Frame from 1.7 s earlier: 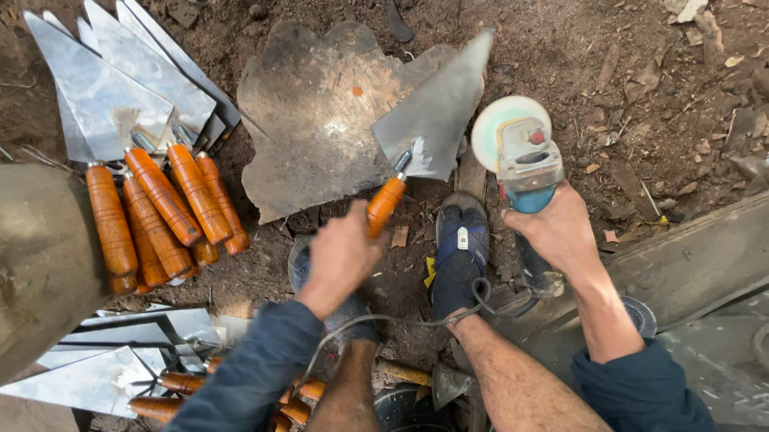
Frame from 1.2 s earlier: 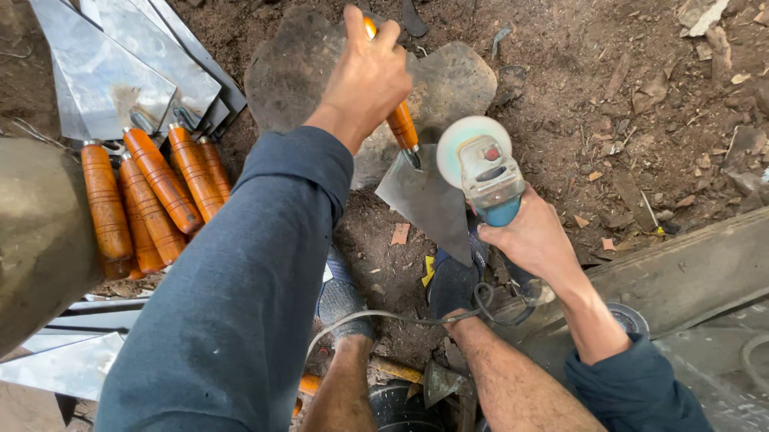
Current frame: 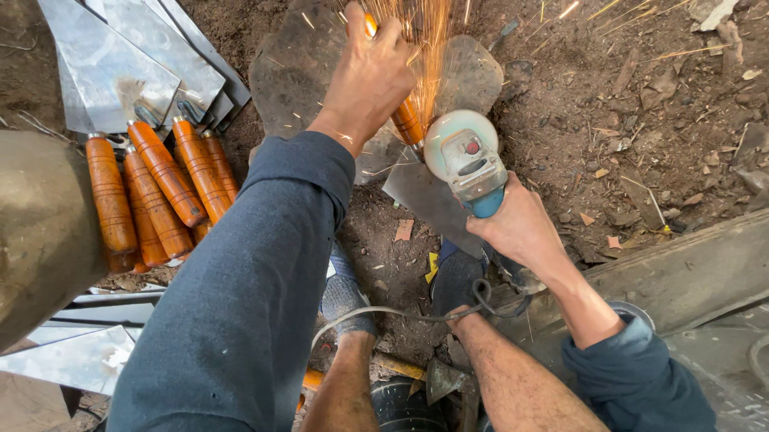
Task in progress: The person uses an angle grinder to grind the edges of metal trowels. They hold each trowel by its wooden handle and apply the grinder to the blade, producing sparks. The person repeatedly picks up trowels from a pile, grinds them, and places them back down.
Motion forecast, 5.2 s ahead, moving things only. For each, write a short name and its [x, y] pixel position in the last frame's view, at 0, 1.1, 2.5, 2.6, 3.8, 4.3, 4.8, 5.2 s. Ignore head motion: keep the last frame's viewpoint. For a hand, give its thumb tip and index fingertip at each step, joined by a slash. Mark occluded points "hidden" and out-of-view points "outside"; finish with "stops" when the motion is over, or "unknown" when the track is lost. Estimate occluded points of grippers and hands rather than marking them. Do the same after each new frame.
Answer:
angle grinder: [476, 174] [471, 158] [478, 168] [485, 166] [487, 174] [495, 161] [490, 153] [503, 145]
wooden-handled metal trowel: [423, 161] [426, 161] [429, 157] [434, 157] [433, 153] [440, 151] [439, 150] [432, 154]
left hand: [392, 75]/[390, 74] [387, 77]/[384, 75] [388, 87]/[386, 85] [386, 90]/[384, 87] [380, 94]/[379, 90] [380, 97]/[381, 92] [383, 95]/[381, 92] [377, 110]/[388, 83]
right hand: [471, 220]/[490, 186] [466, 206]/[494, 170] [468, 211]/[502, 178] [472, 209]/[507, 180] [478, 215]/[511, 184] [478, 205]/[511, 176] [474, 201]/[505, 168] [484, 195]/[500, 163]

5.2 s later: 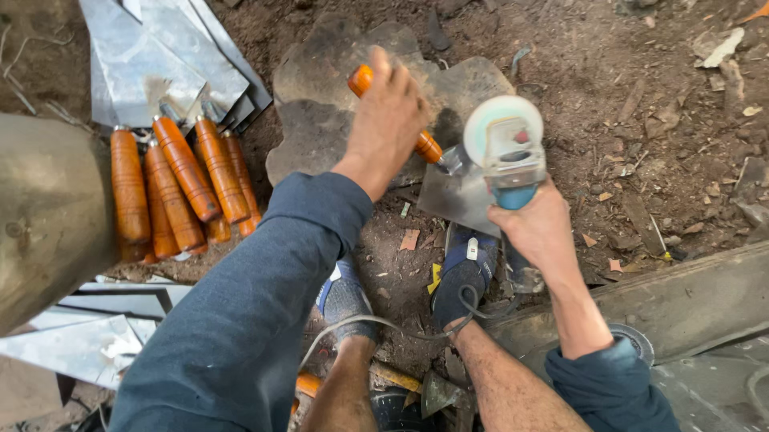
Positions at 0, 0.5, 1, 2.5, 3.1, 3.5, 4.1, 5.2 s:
angle grinder: [514, 166] [550, 197] [541, 199] [548, 192] [518, 209] [487, 209] [481, 199] [483, 180]
wooden-handled metal trowel: [447, 168] [263, 331] [179, 377] hidden [134, 339] stops
wooden-handled metal trowel: [157, 101] [157, 101] [157, 101] [149, 84] [429, 163] stops
left hand: [400, 123]/[413, 100] [234, 382]/[224, 372] [220, 431]/outside [151, 108]/[115, 98] [453, 250]/[445, 246] [455, 249]/[447, 242] [455, 249]/[446, 241] [443, 253]/[437, 248]
right hand: [493, 210]/[510, 183] [523, 227]/[533, 204] [520, 232]/[528, 210] [522, 227]/[529, 205] [502, 250]/[527, 217] [481, 249]/[507, 221] [478, 239]/[503, 211] [484, 223]/[511, 185]

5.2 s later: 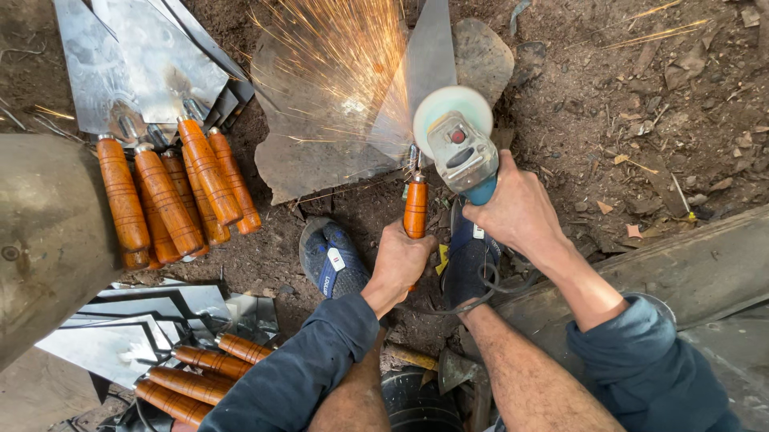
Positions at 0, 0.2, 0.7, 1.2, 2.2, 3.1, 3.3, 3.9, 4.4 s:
angle grinder: [466, 160] [468, 150] [472, 145] [478, 149] [478, 160] [468, 180] [478, 168] stops
wooden-handled metal trowel: [416, 142] [417, 137] [412, 137] [410, 133] [414, 127] stops
left hand: [435, 240]/[428, 236] [432, 241]/[425, 234] [430, 242]/[425, 234] [437, 237]/[432, 233] [441, 232]/[433, 225] [440, 227]/[431, 221] stops
right hand: [471, 207]/[498, 161] [473, 197]/[500, 151] [470, 193]/[499, 151] [468, 197]/[491, 160] [472, 209]/[499, 173] [471, 225]/[494, 186] [472, 217]/[500, 183] [474, 216]/[503, 180] [473, 210]/[500, 166]

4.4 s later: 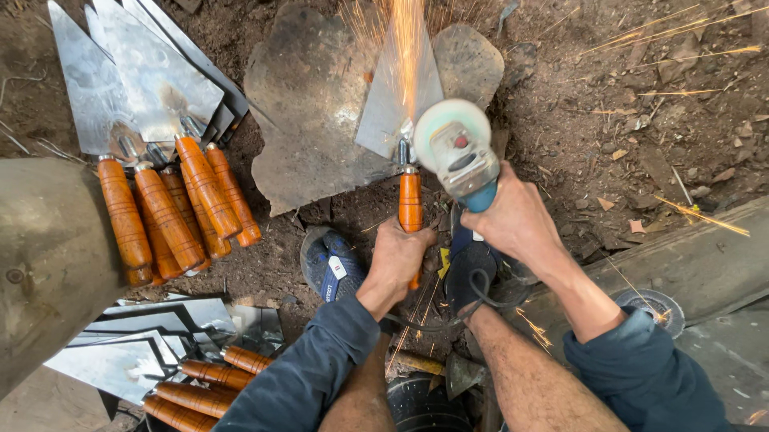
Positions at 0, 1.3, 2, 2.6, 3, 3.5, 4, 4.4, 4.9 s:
angle grinder: [466, 168] [474, 181] [468, 167] [464, 157] [466, 158] [473, 155] [469, 152] [475, 172] [477, 179]
wooden-handled metal trowel: [405, 132] [416, 161] [417, 161] [419, 163] stops
left hand: [434, 232]/[428, 231] [371, 93]/[369, 84] [368, 96]/[367, 86] [367, 97]/[368, 85] [369, 93]/[368, 82] [365, 103]/[367, 88] stops
right hand: [466, 216]/[490, 171] [471, 227]/[491, 190] [467, 214]/[490, 173] [460, 205]/[486, 165] [461, 204]/[492, 166] [468, 202]/[499, 167] [463, 200]/[494, 164] [469, 218]/[500, 179] [473, 224]/[506, 189]

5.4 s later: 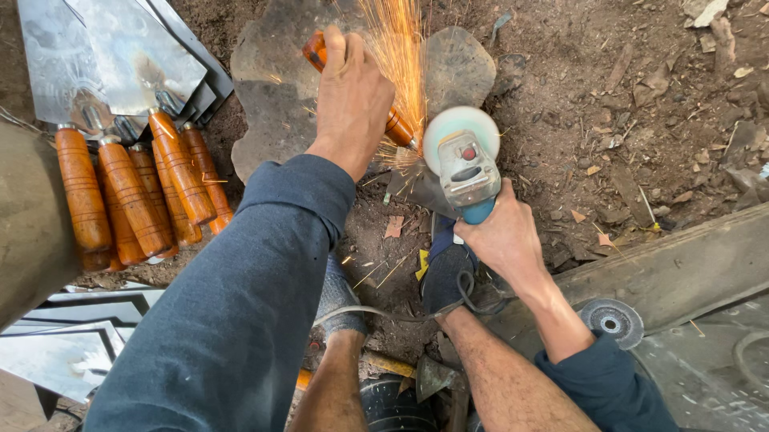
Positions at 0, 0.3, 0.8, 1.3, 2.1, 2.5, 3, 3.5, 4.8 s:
angle grinder: [470, 180] [466, 174] [469, 163] [471, 155] [474, 179] [465, 176] [474, 153] [489, 148] [527, 190]
wooden-handled metal trowel: [417, 151] [414, 153] [420, 155] [422, 153] [411, 140] [413, 143] [416, 149] [415, 160] [22, 406]
left hand: [358, 100]/[355, 94] [362, 97]/[360, 87] [365, 92]/[363, 80] [364, 98]/[364, 91] [423, 236]/[406, 214] [421, 238]/[406, 215] [402, 242]/[393, 223] [401, 229]/[381, 213] [85, 398]/outside
right hand: [460, 223]/[495, 189] [460, 215]/[490, 184] [459, 205]/[492, 174] [459, 197]/[490, 169] [461, 227]/[484, 194] [457, 222]/[482, 189] [466, 202]/[495, 166] [473, 198]/[491, 168] [507, 222]/[512, 191]

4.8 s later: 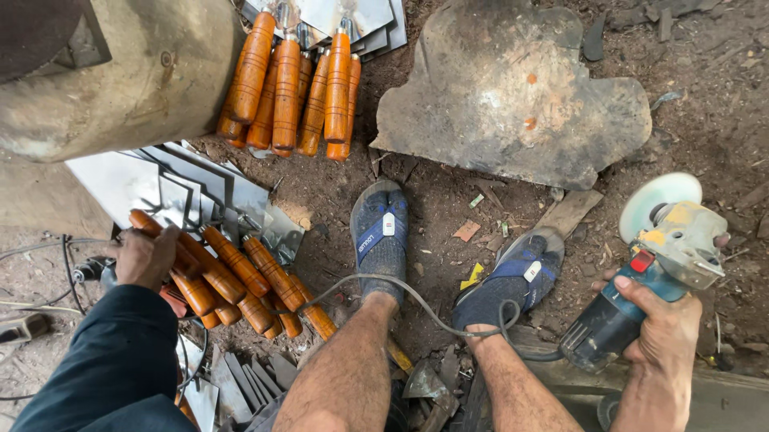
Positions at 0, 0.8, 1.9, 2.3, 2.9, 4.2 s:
angle grinder: [658, 264] [668, 267] [598, 230] [606, 221] [617, 206] [624, 195]
wooden-handled metal trowel: [135, 206] [171, 188] stops
wooden-handled metal trowel: [344, 17] outside [544, 158] stops
left hand: [172, 229]/[138, 243] [380, 85]/[358, 57] [547, 257]/[542, 254] [547, 258]/[540, 251] [539, 255]/[533, 248] [550, 255]/[543, 245]
right hand: [622, 282]/[637, 258] [624, 282]/[635, 262] [571, 261]/[608, 254] [577, 253]/[615, 243] [587, 242]/[631, 228] [592, 231]/[637, 221]

